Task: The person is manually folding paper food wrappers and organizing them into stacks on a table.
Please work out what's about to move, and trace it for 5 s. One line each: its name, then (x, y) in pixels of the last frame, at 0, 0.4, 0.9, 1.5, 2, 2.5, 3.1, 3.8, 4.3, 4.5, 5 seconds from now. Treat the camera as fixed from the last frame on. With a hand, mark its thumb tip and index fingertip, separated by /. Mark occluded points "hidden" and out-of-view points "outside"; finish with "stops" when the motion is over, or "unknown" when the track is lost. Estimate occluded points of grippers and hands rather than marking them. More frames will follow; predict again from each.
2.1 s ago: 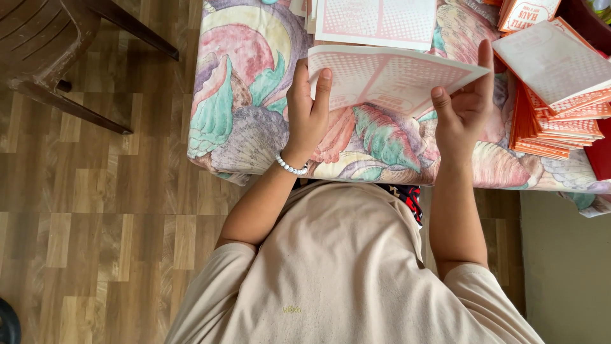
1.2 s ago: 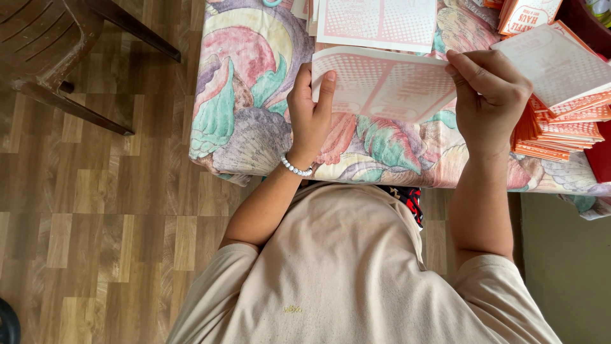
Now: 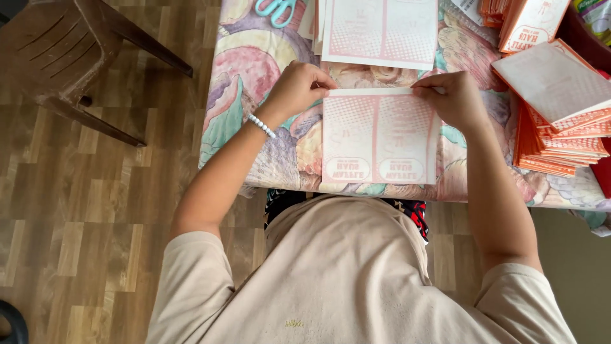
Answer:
orange and white paper wrapper: (378, 136) (377, 135) (376, 135) (394, 95) (398, 91) (397, 100) (397, 95) (392, 135) (381, 141) stops
left hand: (328, 91)/(338, 88) (327, 89)/(332, 91) (329, 90)/(335, 89) (340, 76)/(346, 71) (340, 85)/(337, 96) (338, 86)/(340, 80) (337, 88)/(337, 94) (337, 125)/(341, 119) (333, 101)/(337, 101) (332, 99)/(334, 102) (318, 92)/(361, 89)
right hand: (417, 89)/(416, 88) (408, 90)/(404, 86) (417, 90)/(409, 89) (449, 98)/(512, 50) (455, 99)/(509, 70) (453, 108)/(506, 81) (449, 108)/(512, 77) (441, 96)/(444, 98) (404, 97)/(402, 93) (403, 98)/(400, 96) (429, 95)/(405, 97)

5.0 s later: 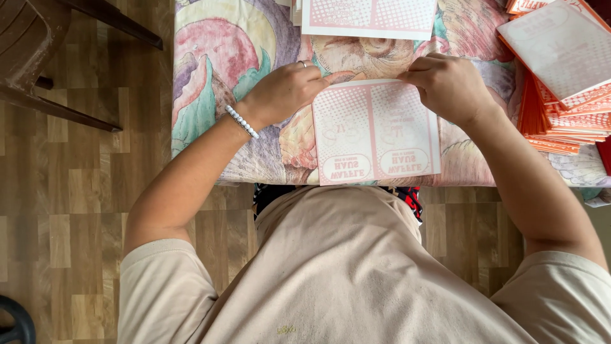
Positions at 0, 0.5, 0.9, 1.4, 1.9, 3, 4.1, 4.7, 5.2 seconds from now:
left hand: (299, 77)/(348, 72) (316, 88)/(321, 94) (317, 87)/(318, 93) (322, 88)/(312, 99) (311, 88)/(302, 106) (340, 122)/(357, 93) (359, 104)/(371, 82) (361, 111)/(375, 81) (364, 106)/(388, 81)
right hand: (427, 74)/(399, 77) (413, 90)/(379, 83) (404, 92)/(366, 84) (395, 93)/(351, 85) (394, 90)/(350, 84) (400, 91)/(376, 80) (417, 85)/(408, 88) (428, 84)/(417, 81) (423, 87)/(402, 81)

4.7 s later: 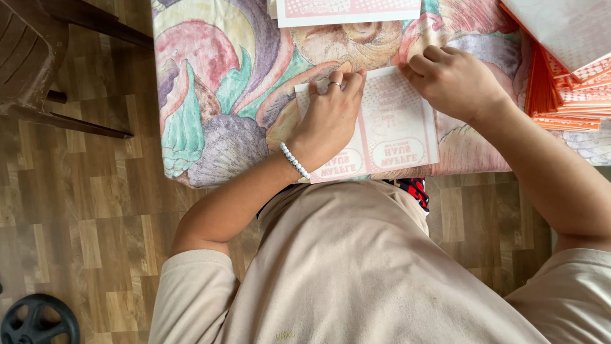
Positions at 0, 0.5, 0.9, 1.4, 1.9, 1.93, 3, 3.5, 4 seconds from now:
orange and white paper wrapper: (366, 122) (367, 121) (367, 120) (364, 141) (367, 90) (365, 90) (359, 134) stops
left hand: (348, 105)/(360, 72) (352, 99)/(375, 71) (351, 94)/(373, 69) (357, 96)/(355, 90) (312, 101)/(308, 71) (309, 104)/(305, 71) (298, 82)/(301, 68) (301, 80)/(309, 70) (299, 80)/(305, 74)
right hand: (420, 69)/(408, 67) (415, 73)/(392, 68) (459, 67)/(431, 54) (449, 126)/(498, 91) (399, 98)/(486, 37) (396, 98)/(473, 39) (381, 92)/(385, 78) (369, 73)/(383, 30) (347, 78)/(346, 63)

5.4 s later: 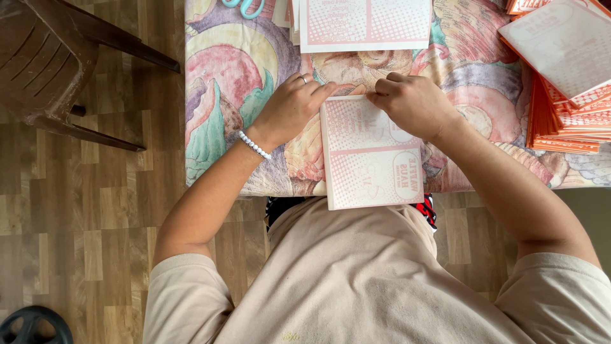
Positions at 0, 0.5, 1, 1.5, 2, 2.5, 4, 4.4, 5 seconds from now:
left hand: (319, 96)/(333, 86) (324, 97)/(324, 107) (327, 104)/(325, 108) (326, 102)/(324, 108) (333, 116)/(344, 103) (337, 122)/(350, 100) (359, 118)/(372, 89) (357, 118)/(373, 92) (356, 108)/(361, 101)
right hand: (379, 96)/(384, 103) (381, 101)/(387, 109) (382, 101)/(388, 110) (371, 104)/(370, 100) (371, 106)/(365, 99) (390, 98)/(394, 102) (439, 97)/(400, 79) (447, 99)/(416, 88) (399, 148)/(451, 94)

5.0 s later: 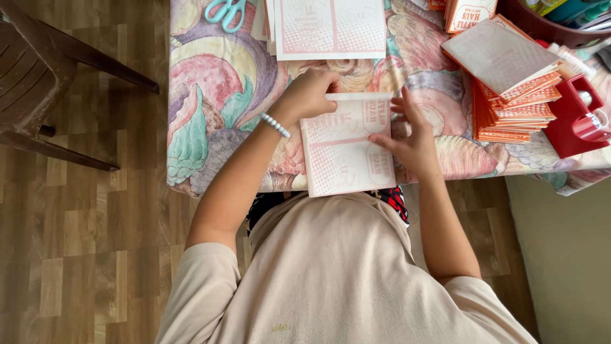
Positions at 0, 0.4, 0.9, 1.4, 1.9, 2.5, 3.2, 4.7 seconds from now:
orange and white paper wrapper: (347, 143) (364, 117) (368, 122) (348, 167) (342, 138) (345, 159) (318, 169) (328, 165)
left hand: (329, 105)/(333, 99) (292, 115)/(302, 94) (306, 129)/(312, 123) (317, 120)/(328, 130) (309, 143)/(295, 123) (316, 144)/(310, 128) (307, 134)/(302, 111) (309, 144)/(312, 140)
right hand: (369, 137)/(407, 87) (387, 115)/(418, 77) (397, 114)/(430, 73) (383, 137)/(369, 60) (357, 123)/(371, 72) (372, 139)/(383, 120) (364, 150)/(371, 152) (375, 151)/(382, 147)

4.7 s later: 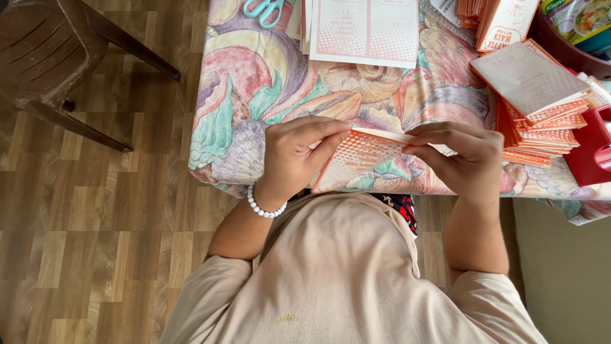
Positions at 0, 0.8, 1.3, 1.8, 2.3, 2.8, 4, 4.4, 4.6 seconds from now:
orange and white paper wrapper: (357, 156) (382, 135) (367, 120) (363, 117) stops
left hand: (343, 132)/(347, 128) (341, 107)/(347, 103) (321, 129)/(321, 125) (328, 135)/(337, 110) (325, 141)/(336, 107) (327, 142)/(333, 107) (325, 140)/(335, 105) (324, 140)/(332, 104) (325, 143)/(343, 90)
right hand: (404, 148)/(411, 145) (398, 86)/(401, 54) (343, 137)/(342, 137) (356, 138)/(348, 141) (360, 136)/(354, 138) (349, 110)/(343, 99) (344, 114)/(344, 92) (393, 96)/(392, 93) (390, 101)/(401, 83)

